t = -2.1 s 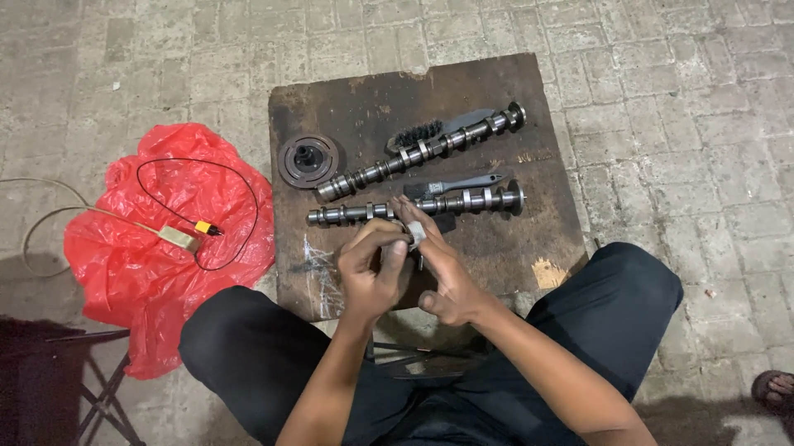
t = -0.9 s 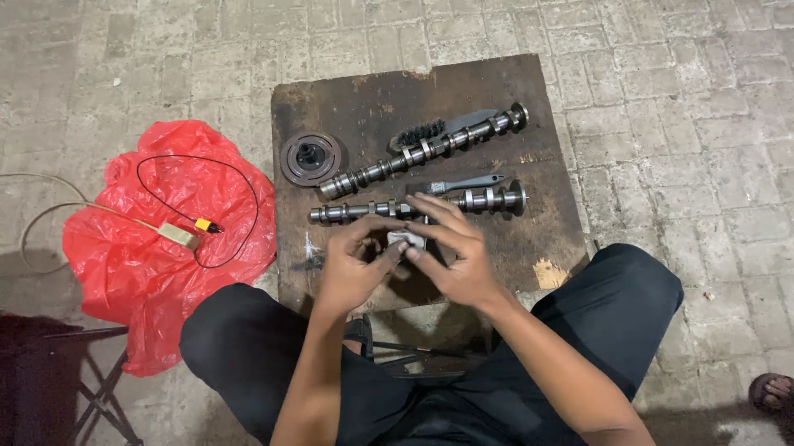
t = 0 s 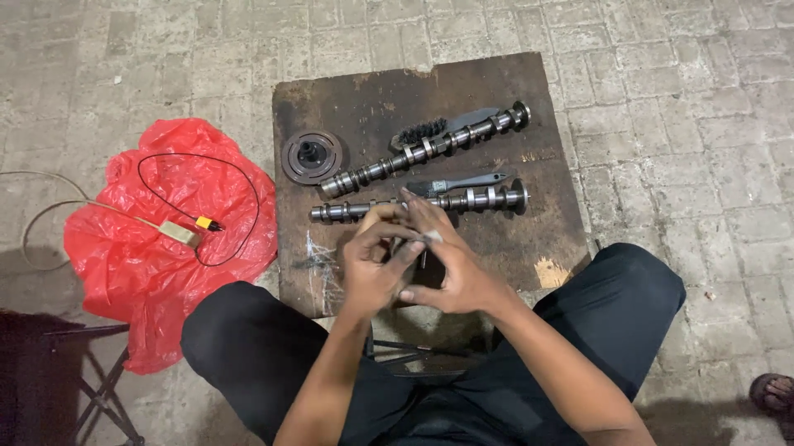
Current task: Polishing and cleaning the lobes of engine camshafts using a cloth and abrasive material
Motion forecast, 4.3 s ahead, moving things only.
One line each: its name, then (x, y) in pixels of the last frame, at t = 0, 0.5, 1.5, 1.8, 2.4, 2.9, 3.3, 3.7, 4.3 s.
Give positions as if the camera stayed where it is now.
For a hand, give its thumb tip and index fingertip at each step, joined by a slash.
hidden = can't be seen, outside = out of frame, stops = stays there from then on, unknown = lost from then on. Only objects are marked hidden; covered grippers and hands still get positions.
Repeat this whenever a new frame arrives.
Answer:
grey cloth rag: (416, 245) (414, 238) (421, 242) (387, 222) (407, 232) (412, 250) (405, 242) (401, 243) (417, 256)
left hand: (422, 240)/(417, 237) (417, 231)/(406, 237) (421, 234)/(412, 235) (384, 217)/(376, 222) (405, 219)/(394, 229) (418, 238)/(402, 240) (413, 223)/(399, 232) (406, 226)/(399, 229) (468, 263)/(457, 262)
right hand: (395, 292)/(407, 199) (388, 318)/(392, 213) (398, 325)/(391, 229) (414, 332)/(394, 218) (408, 342)/(391, 230) (527, 242)/(400, 208) (517, 232)/(384, 222) (488, 224)/(392, 227) (451, 251)/(390, 236)

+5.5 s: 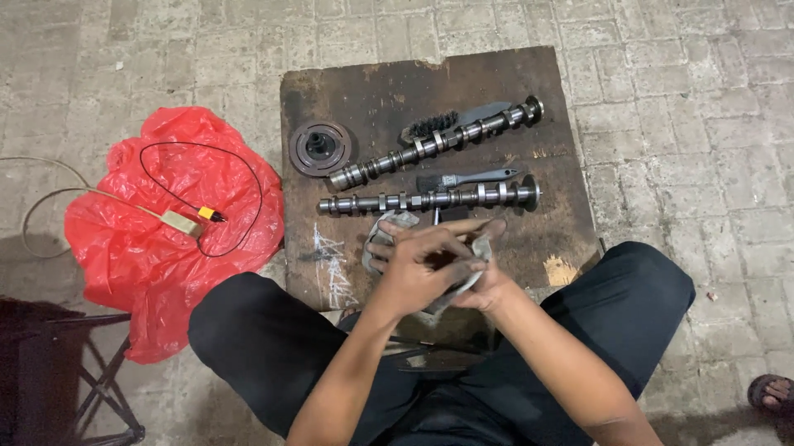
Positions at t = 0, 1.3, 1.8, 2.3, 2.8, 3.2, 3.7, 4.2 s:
grey cloth rag: (428, 263) (423, 249) (426, 254) (421, 250) (440, 254) (427, 250) (415, 250) (414, 247)
left hand: (481, 260)/(471, 257) (446, 216)/(437, 230) (458, 204)/(446, 207) (422, 215)/(421, 211) (461, 242)/(456, 241) (447, 233)/(441, 243) (450, 232)/(438, 234) (395, 198)/(395, 202)
right hand: (490, 225)/(440, 242) (422, 297)/(402, 240) (397, 315)/(388, 235) (519, 205)/(417, 188) (444, 250)/(428, 187) (414, 254)/(410, 197) (409, 282)/(412, 238) (445, 238)/(427, 216)

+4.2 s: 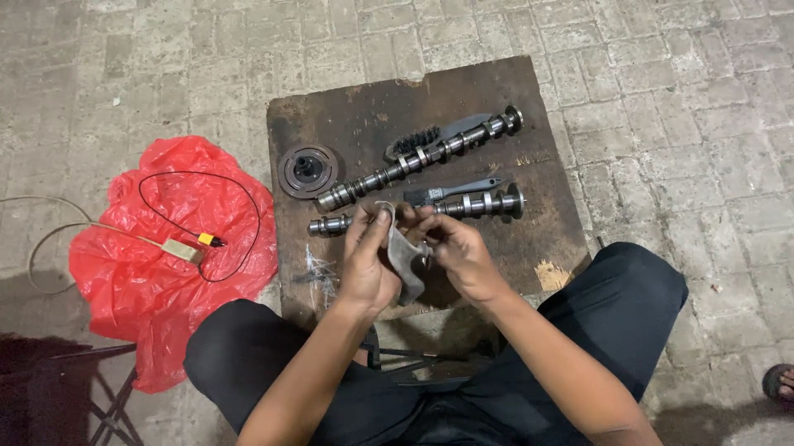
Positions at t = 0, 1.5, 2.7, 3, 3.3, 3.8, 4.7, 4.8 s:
grey cloth rag: (404, 256) (421, 267) stops
left hand: (383, 210)/(384, 214) (427, 244)/(427, 236) (432, 270)/(428, 264) (434, 269)/(429, 265) (437, 259)/(429, 257) (428, 236)/(430, 240) (437, 245)/(425, 244) (440, 249)/(428, 249)
right hand: (431, 247)/(415, 225) (433, 228)/(459, 216) (431, 248)/(458, 216) (429, 250)/(455, 216) (428, 245)/(444, 219) (439, 229)/(450, 219) (433, 230)/(452, 224) (432, 235)/(447, 224)

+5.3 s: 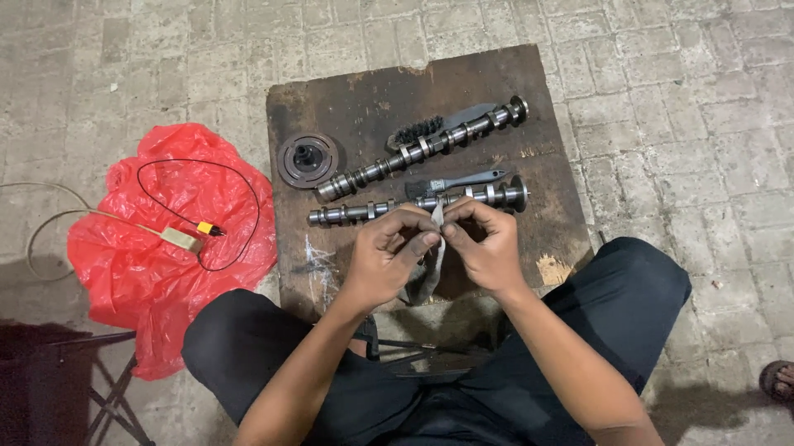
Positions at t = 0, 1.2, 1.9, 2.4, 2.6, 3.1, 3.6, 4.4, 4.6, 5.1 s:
grey cloth rag: (427, 260) (421, 262) (422, 260) (419, 251) (415, 250) (407, 248) (409, 244) (428, 247) stops
left hand: (437, 233)/(436, 238) (429, 233)/(429, 236) (435, 233)/(427, 235) (418, 215)/(422, 204) (417, 213)/(416, 190) (403, 203)/(402, 186) (395, 208)/(408, 188) (437, 237)/(448, 223) (442, 239)/(451, 242) (429, 229)/(440, 228)
right hand: (440, 222)/(441, 227) (432, 230)/(444, 230) (433, 223)/(445, 226) (496, 192)/(453, 213) (528, 188)/(453, 206) (509, 207)/(437, 203) (515, 211)/(455, 178) (448, 240)/(474, 194) (437, 242)/(460, 216) (454, 241)/(473, 197)

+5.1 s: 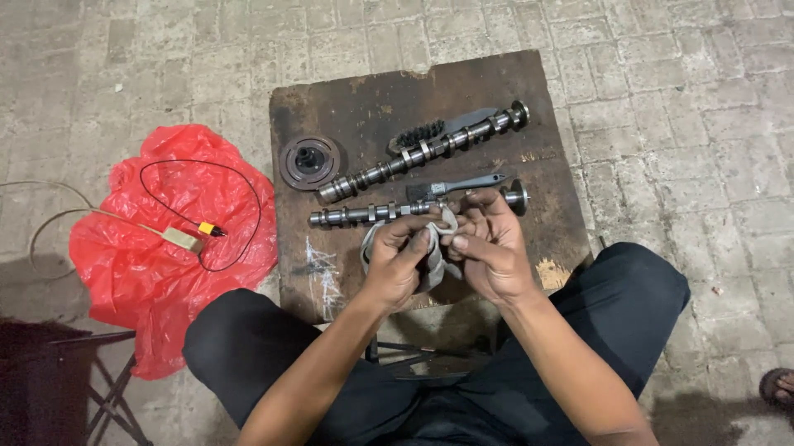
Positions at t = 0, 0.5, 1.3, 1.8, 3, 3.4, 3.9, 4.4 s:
grey cloth rag: (432, 251) (427, 252) (410, 245) (417, 246) (407, 238) (405, 241) (407, 257) (410, 254)
left hand: (430, 229)/(441, 228) (425, 233)/(434, 230) (399, 202)/(401, 189) (407, 207)/(417, 196) (405, 206)/(416, 206) (395, 204)/(414, 226) (412, 216)/(428, 236) (419, 233)/(427, 226)
right hand: (455, 241)/(475, 198) (446, 242)/(466, 207) (467, 230)/(452, 198) (461, 234)/(449, 197) (404, 291)/(422, 283) (400, 309)/(408, 294) (415, 338)/(403, 311) (435, 292)/(413, 277)

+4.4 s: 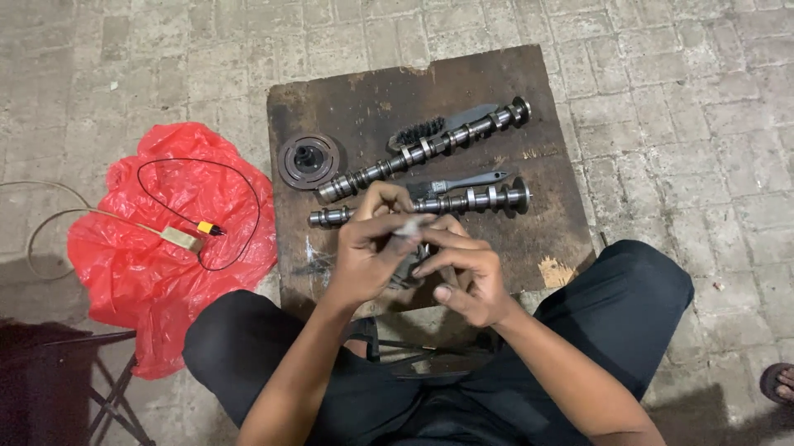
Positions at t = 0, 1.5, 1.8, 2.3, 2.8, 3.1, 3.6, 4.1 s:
grey cloth rag: (409, 254) (363, 236) (377, 247) (379, 249) (381, 248) (379, 253) (349, 232) (349, 232)
dark piece of sandpaper: (443, 224) (443, 224) (443, 224) (443, 224) (443, 224) (445, 228) (441, 228) (471, 211)
thin silver metal rod: (428, 223) (428, 223) (428, 223) (421, 241) (422, 239) (425, 240) (416, 231) (413, 230)
left hand: (419, 232)/(427, 225) (285, 163)/(275, 157) (363, 217)/(369, 203) (380, 247)/(368, 235) (371, 259)/(363, 256) (397, 247)/(396, 223) (405, 254)/(403, 242) (398, 253)/(401, 236)
right hand: (435, 292)/(413, 277) (443, 216)/(445, 213) (427, 240)/(427, 232) (418, 260)/(416, 247) (417, 265)/(417, 251) (445, 245)/(443, 238) (443, 240)/(446, 222) (465, 215)/(465, 202)

